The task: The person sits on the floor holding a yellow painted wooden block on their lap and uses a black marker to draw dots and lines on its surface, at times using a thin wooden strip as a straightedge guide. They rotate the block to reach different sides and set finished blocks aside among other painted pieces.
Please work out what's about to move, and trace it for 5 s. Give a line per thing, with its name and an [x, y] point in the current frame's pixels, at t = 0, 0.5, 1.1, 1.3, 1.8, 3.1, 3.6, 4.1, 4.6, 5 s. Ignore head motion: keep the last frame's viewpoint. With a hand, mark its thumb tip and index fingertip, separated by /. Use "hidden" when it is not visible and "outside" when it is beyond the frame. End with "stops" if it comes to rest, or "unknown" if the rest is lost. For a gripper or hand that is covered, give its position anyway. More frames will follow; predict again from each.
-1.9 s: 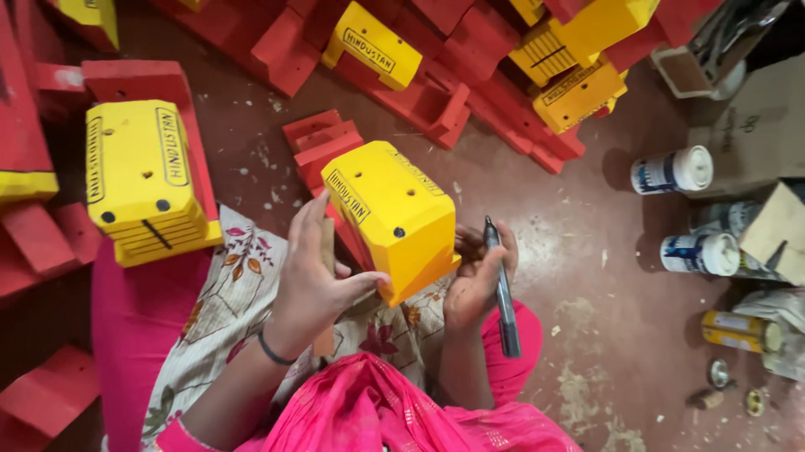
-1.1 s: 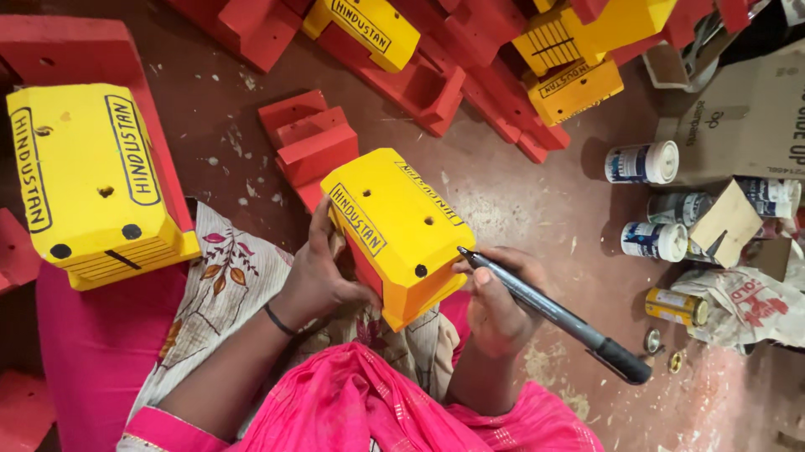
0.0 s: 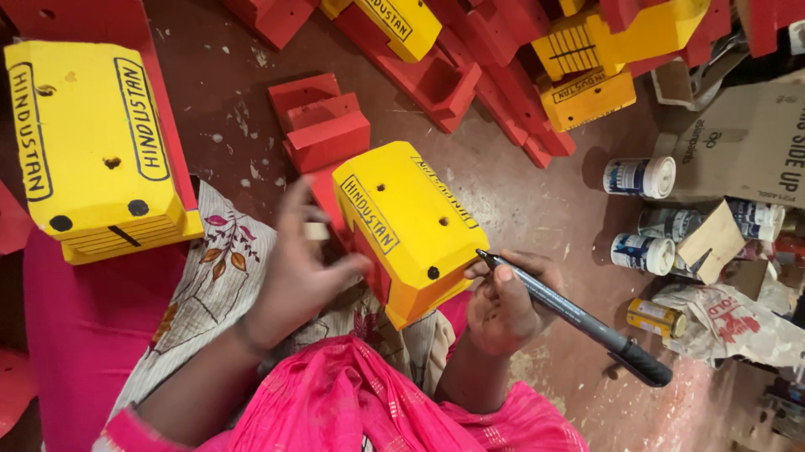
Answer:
thin wooden strip: [316, 239] [64, 449] [312, 282] [316, 274] stops
left hand: [367, 266]/[305, 180] outside [293, 196]/[320, 180] [330, 215]/[345, 190] [338, 212]/[352, 207] [339, 211]/[353, 208] [339, 210]/[356, 202] [339, 209]/[355, 203] [341, 210]/[357, 207] [340, 210]/[359, 199]

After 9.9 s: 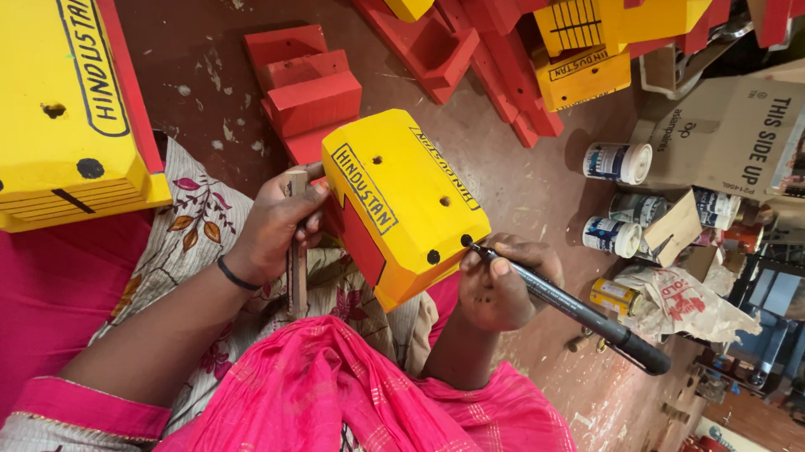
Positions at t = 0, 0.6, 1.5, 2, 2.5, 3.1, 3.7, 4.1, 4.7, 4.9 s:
black marker: [570, 306] [571, 303] [545, 326] [546, 325] [551, 315] [553, 314] [551, 320] [553, 321] [545, 319] [545, 321]
right hand: [505, 264]/[509, 252] [503, 259]/[508, 246] [479, 284]/[485, 267] [466, 280]/[475, 264] [476, 274]/[482, 259] [480, 279]/[484, 261] [474, 275]/[480, 258] [475, 282]/[479, 264] [473, 277]/[479, 262] [470, 275]/[477, 259]

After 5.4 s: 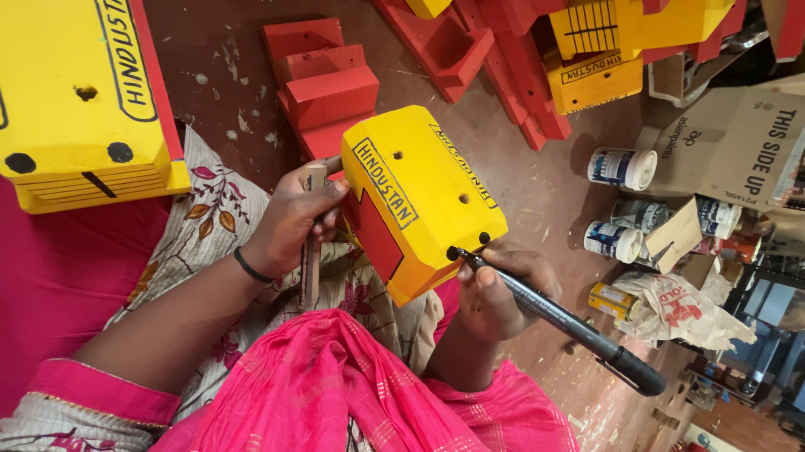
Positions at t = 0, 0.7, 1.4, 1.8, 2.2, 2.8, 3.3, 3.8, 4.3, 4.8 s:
yellow and red wooden toy truck: [409, 195] [408, 196] [391, 189] [391, 190] [391, 184] [399, 201] [405, 192] stops
black marker: [562, 321] [564, 317] [478, 263] [450, 230] [379, 248] [453, 280] [412, 374] [384, 337] [380, 341] [471, 305]
thin wooden strip: [311, 239] [309, 237] [336, 214] [353, 239] [324, 209] [306, 267] [315, 330] [402, 265] [394, 255] [386, 237]
left hand: [343, 182]/[357, 160] [342, 184]/[355, 162] [377, 269]/[333, 150] [401, 286]/[338, 167] [378, 251]/[364, 142] [366, 237]/[331, 172] [312, 260]/[317, 216] [407, 292]/[403, 222] [387, 254]/[429, 223] [369, 296]/[413, 204]
right hand: [487, 274]/[494, 260] [514, 267]/[522, 255] [483, 228]/[480, 206] [429, 173]/[418, 152] [374, 204]/[367, 193] [458, 245]/[466, 223] [403, 333]/[425, 311] [366, 292]/[414, 294] [364, 293]/[406, 301] [444, 270]/[458, 256]

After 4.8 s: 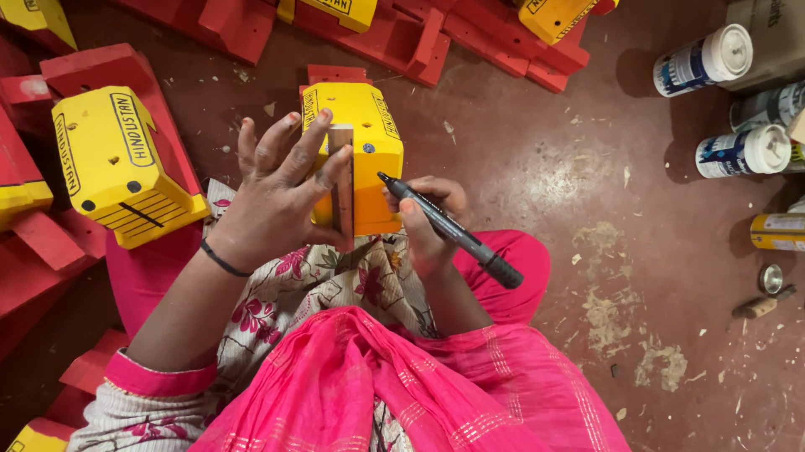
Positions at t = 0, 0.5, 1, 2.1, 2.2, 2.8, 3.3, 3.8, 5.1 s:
black marker: [450, 230] [430, 218] [427, 219] [430, 225] [428, 225] [421, 275] [424, 258] [427, 283] [430, 211]
thin wooden strip: [342, 188] [347, 188] [350, 189] [352, 189] [353, 189] [352, 188] [354, 187] [349, 185] [370, 175]
left hand: [354, 247]/[348, 152] [355, 248]/[352, 151] [355, 251]/[355, 151] [359, 248]/[358, 152] [359, 249]/[360, 153] [353, 251]/[358, 156] [353, 249]/[358, 157] [352, 252]/[355, 151] [344, 184]/[311, 159]
right hand: [408, 203]/[418, 186] [384, 191]/[397, 175] [381, 190]/[394, 175] [383, 194]/[395, 178] [381, 191]/[392, 177] [372, 247]/[385, 233] [376, 229]/[390, 215] [391, 255]/[402, 233] [424, 185]/[434, 181]

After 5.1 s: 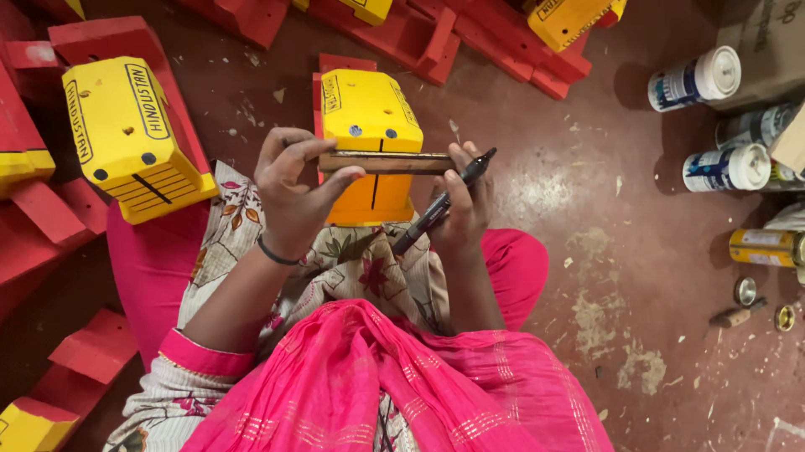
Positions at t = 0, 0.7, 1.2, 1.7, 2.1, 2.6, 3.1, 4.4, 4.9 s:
black marker: [444, 202] [456, 193] [461, 196] [478, 114] [441, 103] [467, 112] [476, 112] [493, 113] [513, 114]
thin wooden strip: [387, 163] [395, 163] [396, 163] [387, 161] [368, 162] [385, 159] [388, 158] [398, 159] [398, 160]
left hand: [361, 171]/[331, 144] [365, 168]/[356, 130] [381, 170]/[360, 130] [386, 168]/[367, 102] [389, 165]/[370, 106] [385, 163]/[372, 116] [386, 163]/[372, 117] stops
right hand: [438, 176]/[451, 173] [439, 172]/[461, 163] [441, 179]/[466, 161] [405, 129]/[409, 118] [373, 129]/[378, 122] [392, 142]/[402, 131] [408, 139]/[411, 130] [422, 142]/[430, 131] [444, 142]/[450, 132]

